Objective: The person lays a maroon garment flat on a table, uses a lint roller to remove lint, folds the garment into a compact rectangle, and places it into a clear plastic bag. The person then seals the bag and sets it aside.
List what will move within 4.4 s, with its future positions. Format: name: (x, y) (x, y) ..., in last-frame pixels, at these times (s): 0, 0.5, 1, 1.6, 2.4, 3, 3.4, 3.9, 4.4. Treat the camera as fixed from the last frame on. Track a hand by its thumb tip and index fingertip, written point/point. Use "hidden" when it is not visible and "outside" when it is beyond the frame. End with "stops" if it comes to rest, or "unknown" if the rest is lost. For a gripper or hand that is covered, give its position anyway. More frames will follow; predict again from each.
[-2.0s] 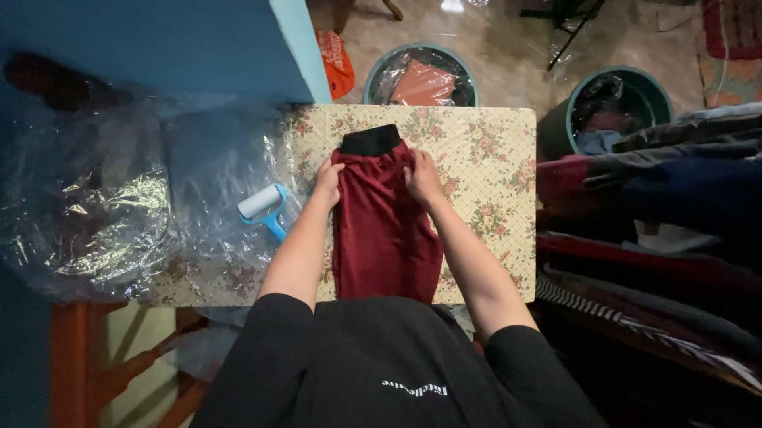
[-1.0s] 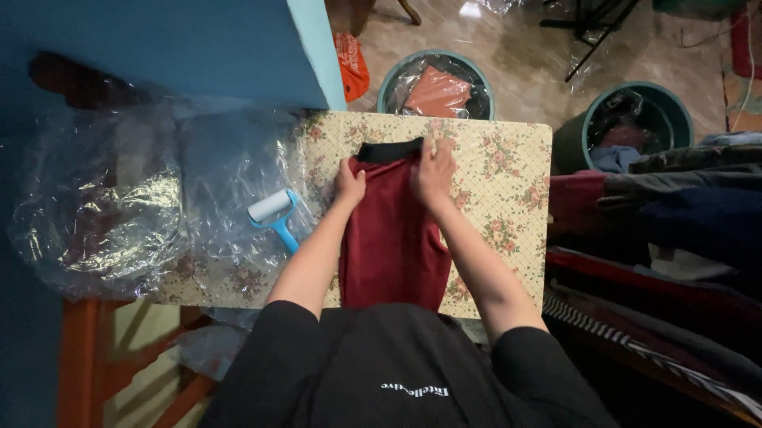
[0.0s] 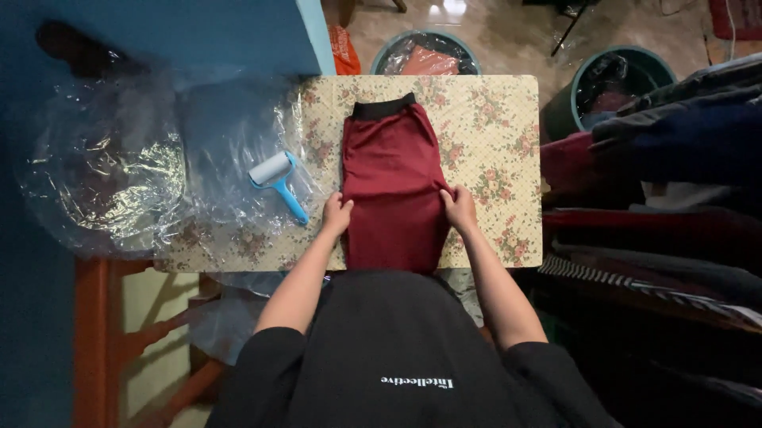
maroon pants with black waistband and cuffs: (394, 188) (393, 191) (395, 190) (394, 178) (390, 186) (391, 208) (388, 197) (387, 198) (389, 185)
blue lint roller: (276, 180) (277, 175) (314, 161) (418, 210) (415, 140) (385, 143) (389, 127) (380, 138) (423, 162)
left hand: (353, 199)/(344, 193) (300, 203)/(280, 196) (342, 187)/(326, 179) (385, 232)/(381, 201) (376, 231)/(372, 193) (373, 233)/(356, 191) (373, 233)/(355, 191) (373, 234)/(350, 192) (357, 198)/(341, 182)
right hand: (442, 190)/(448, 194) (444, 213)/(451, 206) (444, 209)/(459, 200) (417, 232)/(420, 228) (413, 161)/(416, 157) (381, 165)/(386, 156) (380, 150)/(389, 144) (377, 160)/(383, 153) (424, 185)/(428, 182)

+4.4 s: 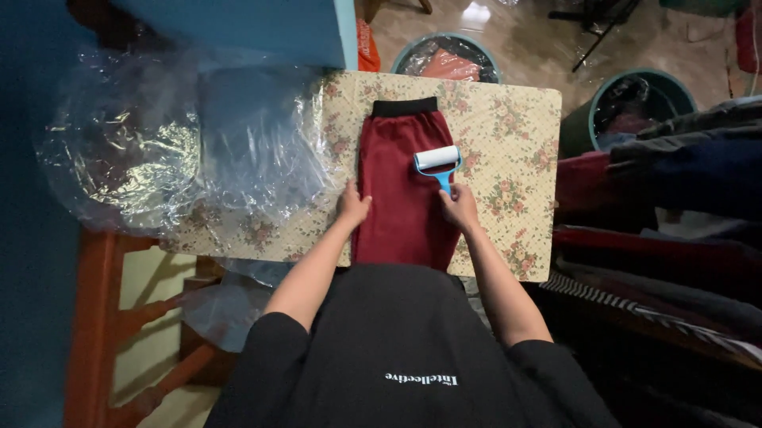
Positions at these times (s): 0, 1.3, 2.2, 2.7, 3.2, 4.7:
maroon pants with black waistband and cuffs: (404, 188) (408, 180) (408, 174) (408, 163) (404, 178) (398, 193)
blue lint roller: (439, 168) (450, 118) (457, 91) (424, 198) (445, 148) (408, 133)
left hand: (370, 197)/(355, 180) (375, 161)/(362, 148) (369, 142)/(354, 123) (390, 220)/(380, 188) (380, 242)/(367, 206) (373, 258)/(363, 218)
right hand: (440, 191)/(443, 188) (450, 140)/(453, 138) (455, 113)/(459, 112) (423, 223)/(429, 219) (439, 164)/(449, 159) (402, 153)/(408, 149)

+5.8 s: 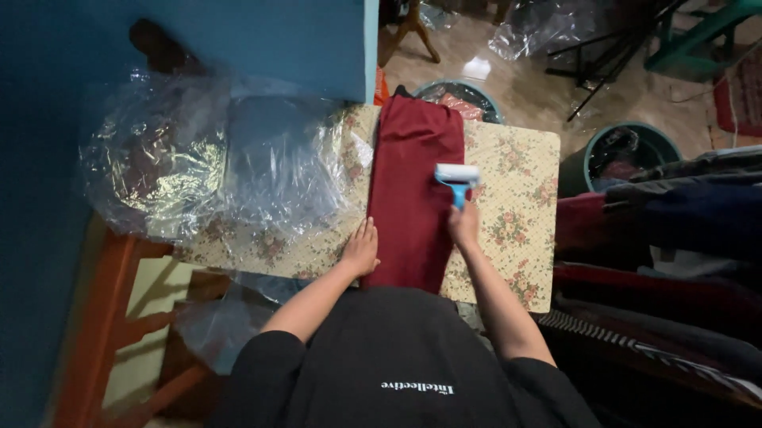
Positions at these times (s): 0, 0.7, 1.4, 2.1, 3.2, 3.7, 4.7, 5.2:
blue lint roller: (457, 182) (506, 208) (506, 208) (506, 208) (506, 208) (506, 208) (506, 208) (502, 203)
left hand: (377, 263)/(374, 227) (375, 251)/(365, 224) (387, 223)/(379, 217) (388, 158)/(382, 151) (390, 171)/(373, 168) (383, 197)/(370, 185) (384, 236)/(378, 231) (383, 253)/(366, 231)
right hand: (453, 204)/(459, 201) (428, 249)/(453, 234) (424, 223)/(434, 219) (445, 156)/(462, 144) (447, 165)/(453, 159) (432, 190)/(439, 186) (435, 244)/(439, 242) (486, 222)/(498, 220)

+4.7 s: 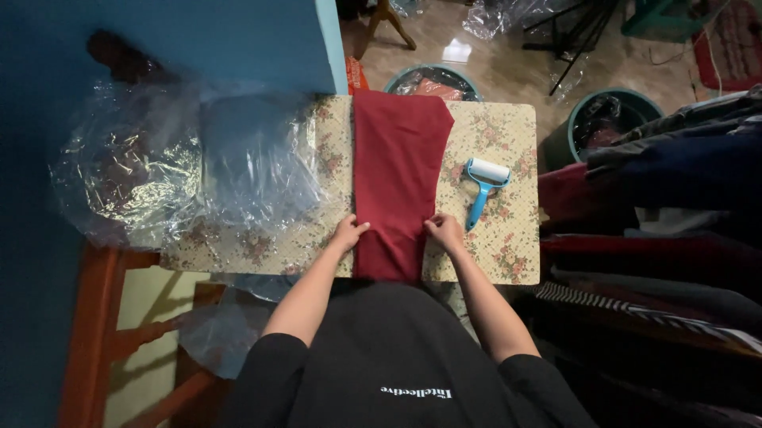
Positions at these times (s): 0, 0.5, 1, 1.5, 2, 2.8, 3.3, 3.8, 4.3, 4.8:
maroon pants with black waistband and cuffs: (396, 184) (399, 180) (397, 165) (396, 170) (398, 153) (406, 158) (386, 178) (397, 172) (398, 177) (397, 180)
blue lint roller: (486, 183) (489, 176) (411, 193) (434, 114) (392, 186) (373, 169) (381, 122) (481, 168) (482, 176) (482, 176)
left hand: (374, 221)/(367, 217) (373, 236)/(354, 216) (375, 241)/(371, 201) (374, 241)/(371, 198) (374, 239)/(371, 198) (376, 243)/(372, 200) (375, 242)/(371, 200) (376, 241)/(365, 208) (369, 235)/(356, 221) (370, 205)/(362, 199)
right hand: (424, 222)/(428, 220) (475, 197)/(486, 194) (409, 217)/(416, 212) (427, 131)/(432, 131) (390, 212)/(397, 207) (372, 196)/(380, 193) (378, 143)/(385, 141) (470, 190)/(478, 192) (415, 222)/(436, 210) (421, 193)/(422, 190)

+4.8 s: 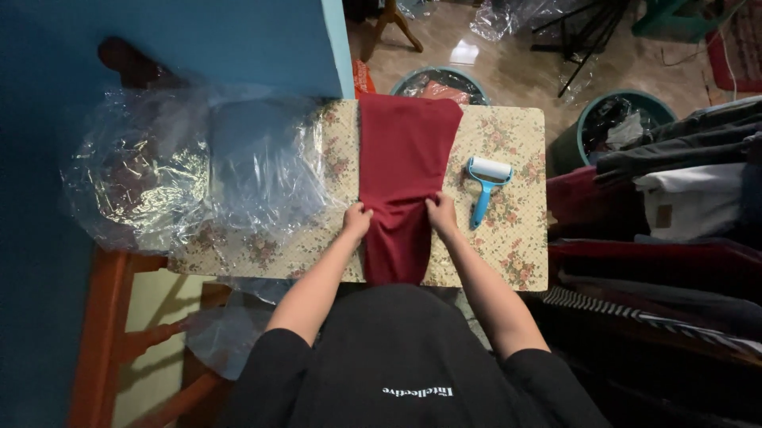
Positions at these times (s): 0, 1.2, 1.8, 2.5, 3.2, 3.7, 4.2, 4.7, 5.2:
maroon pants with black waistband and cuffs: (401, 184) (401, 184) (403, 179) (394, 173) (402, 163) (396, 181) (400, 159) (398, 171) (402, 174)
blue lint roller: (487, 181) (487, 181) (490, 176) (426, 158) (399, 198) (388, 119) (393, 189) (411, 119) (476, 178)
left hand: (374, 210)/(366, 204) (383, 218)/(376, 215) (374, 236)/(375, 210) (391, 254)/(394, 217) (392, 253)/(395, 219) (389, 253)/(392, 217) (390, 253)/(393, 219) (389, 254)/(394, 217) (384, 250)/(368, 226)
right hand: (426, 198)/(427, 195) (419, 213)/(424, 208) (480, 198)/(489, 194) (422, 179)/(426, 177) (400, 223)/(408, 220) (383, 137)/(389, 138) (394, 217)/(400, 215) (411, 138)/(416, 136) (469, 203)/(480, 200)

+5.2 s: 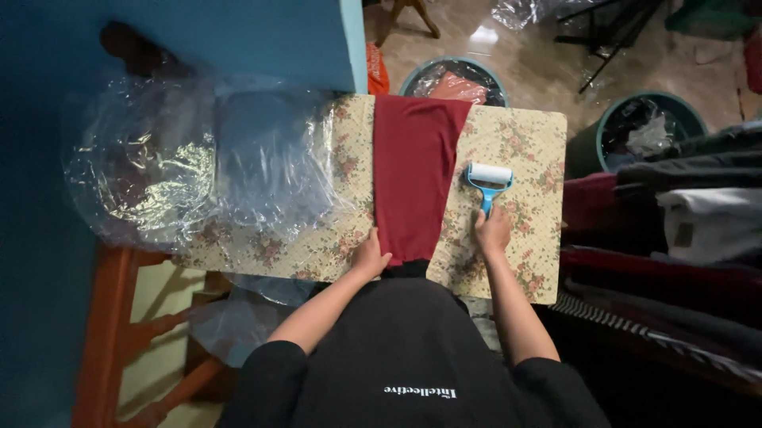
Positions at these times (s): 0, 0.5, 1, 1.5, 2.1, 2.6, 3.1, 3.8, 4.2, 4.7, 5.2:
maroon pants with black waistband and cuffs: (413, 178) (414, 175) (414, 174) (411, 173) (407, 163) (411, 151) (418, 158) (416, 169) (414, 166) (413, 174) (411, 182)
blue lint roller: (489, 184) (489, 187) (489, 187) (488, 183) (426, 193) (411, 184) (400, 151) (493, 179) stops
left hand: (391, 255)/(376, 230) (393, 238)/(387, 238) (392, 238)/(385, 230) (393, 246)/(407, 232) (390, 256)/(409, 237) (388, 252)/(409, 237) (393, 248)/(411, 238) (398, 238)/(408, 229) (395, 233)/(401, 222) (384, 260)/(391, 235) (390, 269)/(392, 230)
right hand: (481, 210)/(493, 207) (415, 247)/(427, 240) (428, 237)/(432, 232) (473, 210)/(487, 203) (418, 218)/(424, 215) (405, 212)/(415, 208) (397, 172)/(405, 169) (461, 221)/(472, 198) (423, 233)/(409, 201) (424, 251)/(418, 245) (429, 265)/(423, 254)

